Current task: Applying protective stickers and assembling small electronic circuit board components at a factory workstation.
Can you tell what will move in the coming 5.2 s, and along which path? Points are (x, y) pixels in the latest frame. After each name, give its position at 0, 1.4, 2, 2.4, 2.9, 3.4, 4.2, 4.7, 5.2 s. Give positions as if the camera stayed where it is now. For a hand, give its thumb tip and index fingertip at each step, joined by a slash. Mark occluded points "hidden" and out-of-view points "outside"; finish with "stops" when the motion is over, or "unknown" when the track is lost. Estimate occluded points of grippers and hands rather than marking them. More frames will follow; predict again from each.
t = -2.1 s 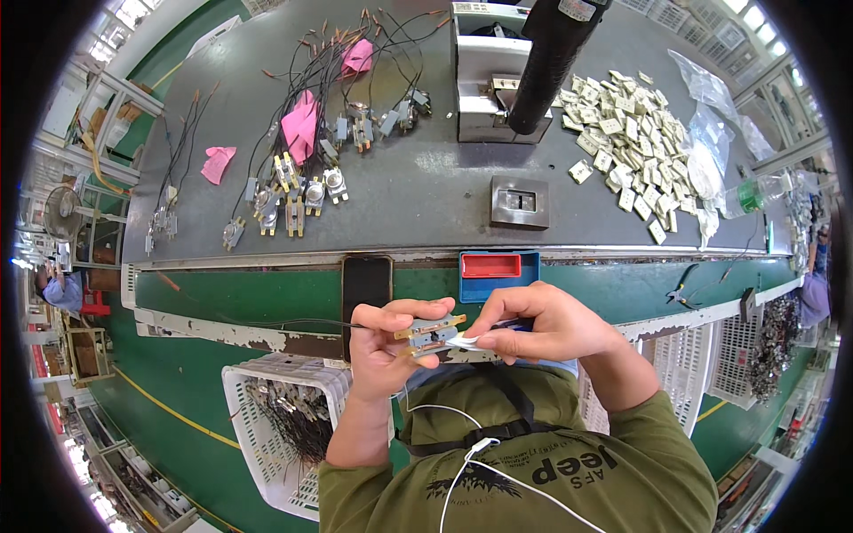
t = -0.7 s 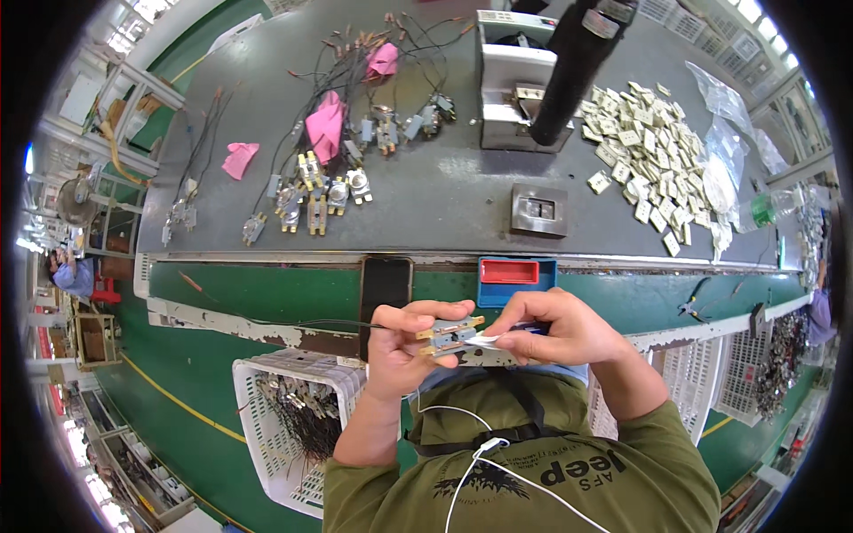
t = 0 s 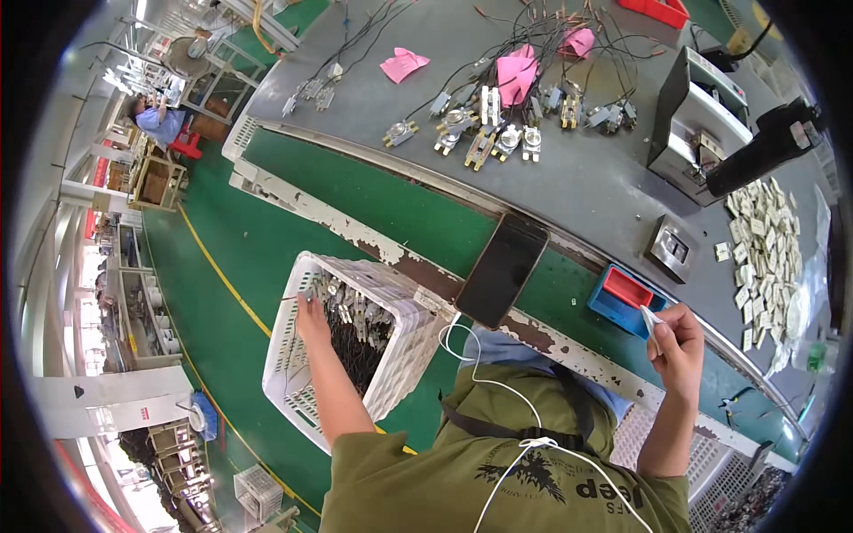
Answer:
white wiping cloth: (650, 320) (636, 293) (613, 247) (619, 272) (641, 276) (626, 262) (606, 263) (602, 221) (608, 225)
small blue-handled screwdriver: hidden (654, 322) (682, 293) (660, 269) (682, 268) (666, 259) (641, 264) (594, 286) (582, 266)
left hand: (292, 295)/(300, 291) (616, 269)/(614, 263) (610, 240)/(607, 236) (621, 262)/(621, 252) (623, 258)/(613, 263) (639, 239)/(605, 236) (622, 231)/(608, 215) (614, 204)/(605, 188) (619, 200)/(612, 186)
right hand: (660, 323)/(658, 327) (621, 336)/(670, 263) (667, 296)/(665, 288) (634, 285)/(642, 280) (673, 276)/(664, 280) (659, 265)/(649, 267) (632, 278)/(621, 257) (596, 299)/(570, 281) (588, 276)/(557, 265)

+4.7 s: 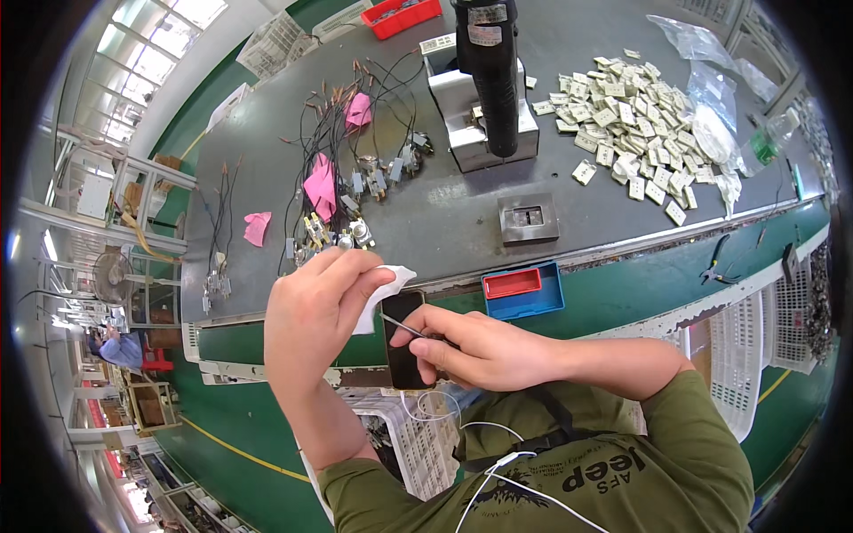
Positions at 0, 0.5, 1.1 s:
white wiping cloth: (382, 293) (386, 294) (425, 286)
small blue-handled screwdriver: (421, 336) (401, 329) hidden
left hand: (381, 274)/(369, 268) (380, 270)/(369, 265) (431, 337)/(429, 299)
right hand: (421, 347)/(405, 343) (401, 337)/(388, 339) (426, 319)/(412, 304)

